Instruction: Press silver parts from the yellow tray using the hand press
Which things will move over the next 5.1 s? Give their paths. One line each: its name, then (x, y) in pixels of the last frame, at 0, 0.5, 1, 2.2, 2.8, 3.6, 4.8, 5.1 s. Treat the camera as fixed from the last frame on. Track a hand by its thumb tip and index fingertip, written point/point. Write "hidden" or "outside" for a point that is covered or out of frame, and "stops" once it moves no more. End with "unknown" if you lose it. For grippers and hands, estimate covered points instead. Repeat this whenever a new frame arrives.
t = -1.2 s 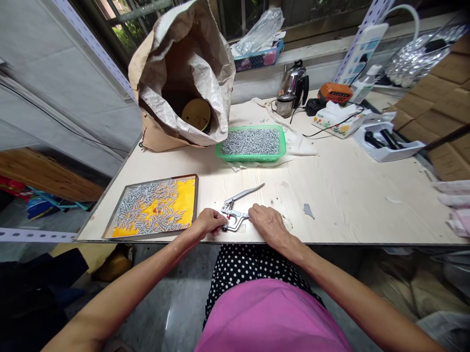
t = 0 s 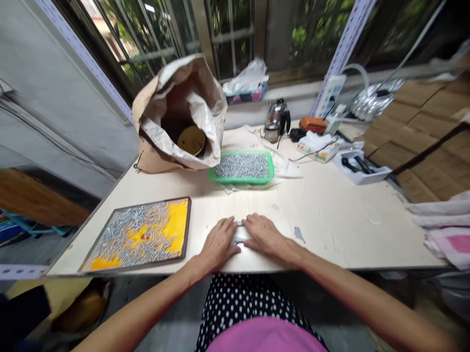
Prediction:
silver hand press pliers: (239, 235) (243, 231) (226, 241) (222, 246) (222, 246) (225, 240) stops
left hand: (238, 246)/(238, 230) (241, 235)/(241, 234) (219, 233)/(218, 232) (190, 188)/(191, 189) (172, 240)/(173, 245) (218, 244)/(215, 251) (224, 253)/(210, 264) (224, 254)/(211, 265)
right hand: (247, 242)/(245, 228) (246, 234)/(245, 231) (248, 227)/(249, 223) (251, 221)/(248, 223) (250, 222)/(248, 225) (242, 246)/(244, 248) (241, 249)/(238, 225) (244, 252)/(235, 219)

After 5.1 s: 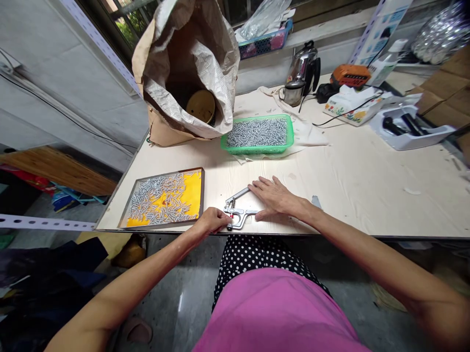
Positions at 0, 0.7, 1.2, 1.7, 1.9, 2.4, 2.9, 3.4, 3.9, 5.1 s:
silver hand press pliers: (240, 209) (244, 207) (256, 205) (256, 204) (256, 202) (238, 211) (239, 206) (239, 209) (239, 208) (241, 205)
left hand: (237, 219)/(225, 227) (247, 216)/(245, 202) (258, 212)/(260, 199) (258, 207)/(255, 208) (258, 207)/(257, 202) (278, 239)/(272, 216) (279, 240)/(271, 216) (185, 201)/(188, 205) (180, 206)/(183, 207) (231, 212)/(230, 215)
right hand: (256, 218)/(248, 188) (258, 213)/(247, 193) (265, 213)/(262, 201) (261, 206)/(265, 206) (263, 206)/(264, 199) (254, 184)/(255, 183) (225, 221)/(228, 222) (247, 135)/(246, 130) (247, 206)/(245, 206) (251, 210)/(254, 210)

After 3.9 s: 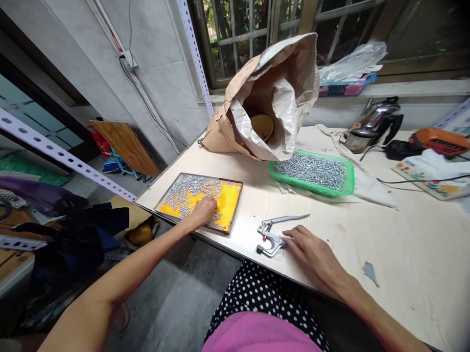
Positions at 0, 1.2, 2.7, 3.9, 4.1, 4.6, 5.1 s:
silver hand press pliers: (275, 237) (274, 234) (274, 234) (273, 235) (274, 234) (291, 236) (294, 238)
left hand: (213, 210)/(215, 212) (264, 237)/(262, 240) (270, 243)/(261, 244) (273, 245)/(261, 246) (265, 239)/(259, 245) (293, 249)/(299, 226) (301, 243)/(294, 241)
right hand: (288, 239)/(282, 238) (287, 244)/(289, 245) (289, 243)/(288, 243) (297, 251)/(297, 225) (297, 251)/(301, 234) (305, 259)/(303, 232) (304, 244)/(305, 246)

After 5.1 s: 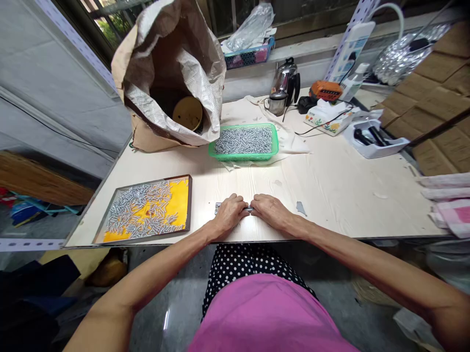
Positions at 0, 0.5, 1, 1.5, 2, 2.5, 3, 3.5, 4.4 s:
silver hand press pliers: (248, 209) (230, 212) (230, 213) stops
small silver part: hidden hidden hidden hidden hidden (208, 211) (215, 219) (215, 221) hidden
left hand: (250, 212)/(245, 212) (261, 236)/(261, 218) (267, 249)/(263, 236) (177, 188)/(182, 191) (181, 186)/(185, 189) (207, 211)/(208, 214) (219, 217)/(213, 226) (219, 222)/(213, 228) (208, 226)/(208, 227)
right hand: (252, 211)/(254, 213) (251, 196)/(251, 194) (221, 224)/(222, 224) (208, 197)/(208, 200) (231, 168)/(226, 165) (244, 223)/(241, 220) (246, 220)/(245, 221) stops

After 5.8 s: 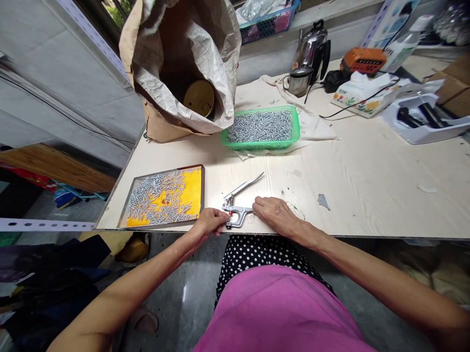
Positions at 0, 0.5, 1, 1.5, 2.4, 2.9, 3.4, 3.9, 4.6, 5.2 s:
silver hand press pliers: (239, 208) (240, 212) (242, 213) (240, 212) (253, 206) (257, 202) (243, 202) (238, 208) stops
left hand: (234, 216)/(228, 223) (234, 220)/(229, 224) (235, 222)/(229, 227) (235, 223)/(229, 227) (251, 216)/(255, 197) (261, 208)/(257, 206) (263, 218)/(262, 201) (276, 238)/(274, 218) (186, 206)/(187, 211) (186, 206)/(189, 210)
right hand: (256, 209)/(258, 214) (260, 211)/(260, 218) (254, 218)/(253, 205) (258, 217)/(244, 188) (266, 220)/(262, 197) (264, 207)/(266, 205) (263, 199)/(262, 191) (239, 195)/(238, 193) (236, 146)/(234, 147) (248, 213)/(247, 212)

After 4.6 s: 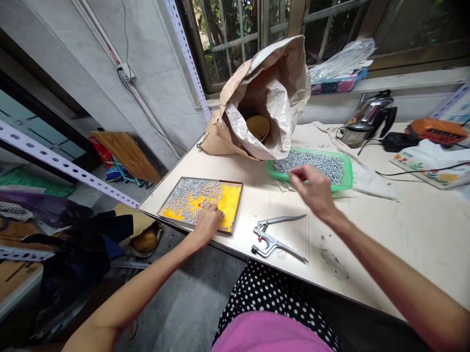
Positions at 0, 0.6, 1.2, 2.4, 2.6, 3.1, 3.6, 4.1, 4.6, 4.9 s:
silver hand press pliers: (270, 239) (269, 237) (270, 236) (271, 235) (270, 235) (271, 234) (285, 235) (291, 234) (278, 228) (273, 232)
left hand: (222, 213)/(221, 219) (221, 213)/(222, 219) (260, 237)/(258, 242) (261, 244)/(259, 247) (263, 245)/(259, 248) (266, 238)/(262, 239) (285, 245)/(291, 223) (299, 238)/(292, 237) (301, 252)/(302, 232) (315, 273)/(313, 249)
right hand: (292, 175)/(288, 175) (284, 243)/(281, 242) (286, 244)/(285, 249) (287, 253)/(285, 216) (288, 250)/(285, 216) (289, 246)/(289, 230) (300, 254)/(299, 230) (300, 236)/(303, 236) (305, 227)/(301, 218) (297, 212)/(295, 212)

